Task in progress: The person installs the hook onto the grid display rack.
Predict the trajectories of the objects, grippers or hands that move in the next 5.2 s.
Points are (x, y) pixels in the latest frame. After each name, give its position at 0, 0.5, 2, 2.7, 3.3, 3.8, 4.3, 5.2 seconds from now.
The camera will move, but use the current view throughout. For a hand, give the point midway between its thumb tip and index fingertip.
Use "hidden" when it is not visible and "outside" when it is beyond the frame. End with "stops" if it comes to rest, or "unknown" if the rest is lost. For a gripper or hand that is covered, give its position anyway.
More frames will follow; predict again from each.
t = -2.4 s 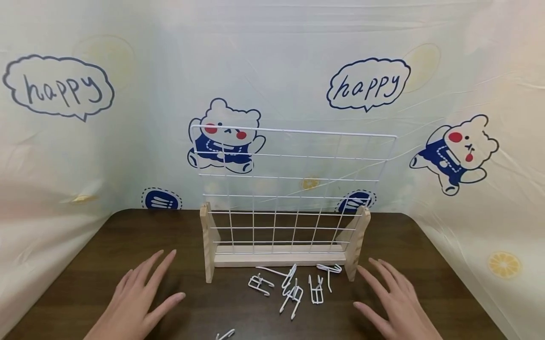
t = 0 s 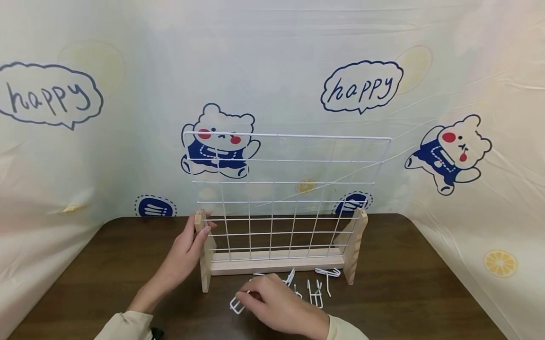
short white wire hook: (238, 303) (247, 293) (292, 260) (321, 237) (338, 221) (361, 193) (370, 173) (372, 176)
right hand: (229, 301) (243, 285) (284, 258) (322, 245) (339, 229) (361, 202) (371, 184) (372, 183)

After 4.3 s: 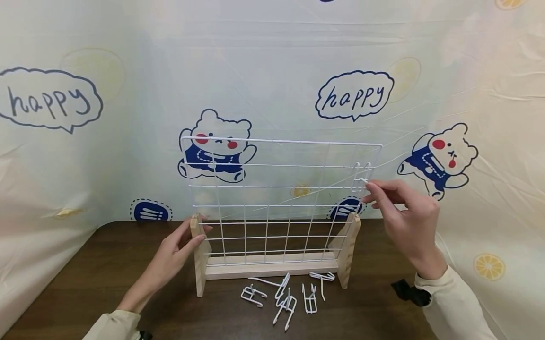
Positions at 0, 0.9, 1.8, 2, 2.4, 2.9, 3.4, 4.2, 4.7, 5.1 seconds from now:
right hand: (363, 187) (364, 187) (344, 226) (330, 234) (307, 251) (285, 277) (274, 288) (278, 303) (277, 307) (276, 308)

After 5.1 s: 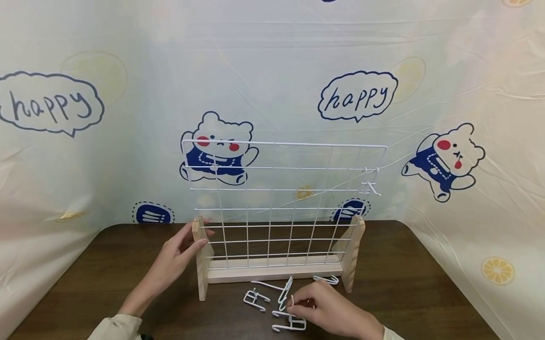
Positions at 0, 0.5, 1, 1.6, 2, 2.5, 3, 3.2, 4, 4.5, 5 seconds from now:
long white wire hook: (290, 318) (293, 310) (292, 295) (294, 279) (296, 254) (306, 231) (300, 199) (296, 190) (289, 186) stops
right hand: (280, 313) (287, 305) (290, 286) (299, 271) (302, 255) (308, 235) (294, 213) (287, 203) (275, 203) (285, 212) (294, 228)

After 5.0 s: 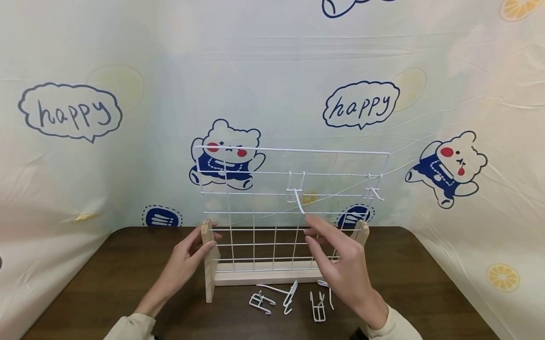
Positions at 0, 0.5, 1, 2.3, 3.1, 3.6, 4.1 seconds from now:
short white wire hook: (318, 310) (318, 310) (318, 310) (318, 310) (313, 305) (308, 297) (310, 298)
right hand: (300, 230) (306, 249) (307, 271) (312, 294) (301, 297) stops

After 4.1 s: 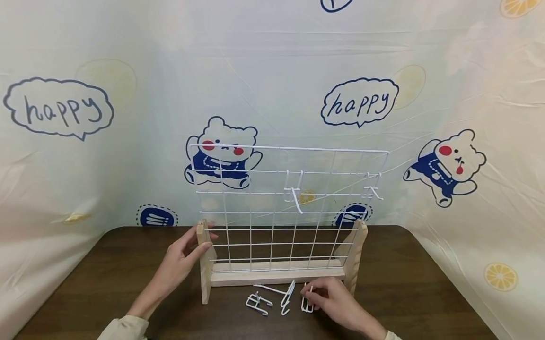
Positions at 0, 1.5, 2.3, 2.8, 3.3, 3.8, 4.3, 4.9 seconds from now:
short white wire hook: (307, 299) (305, 297) (292, 292) (279, 283) (265, 275) (250, 256) (234, 232) (219, 200)
right hand: (295, 297) (295, 296) (281, 293) (271, 288) (257, 283) (239, 268) (220, 242) (200, 210)

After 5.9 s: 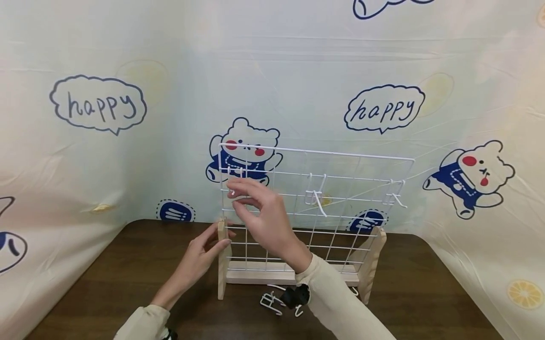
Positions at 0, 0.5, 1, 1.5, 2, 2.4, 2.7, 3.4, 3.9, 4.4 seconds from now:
long white wire hook: (298, 308) (298, 308) (298, 308) (298, 308) (298, 308) (298, 308) (298, 308) (308, 300) (315, 309) (318, 303)
right hand: (220, 195) (223, 205) (239, 228) (254, 248) (267, 260) (276, 266) (280, 271) (287, 294) (296, 304) (302, 295)

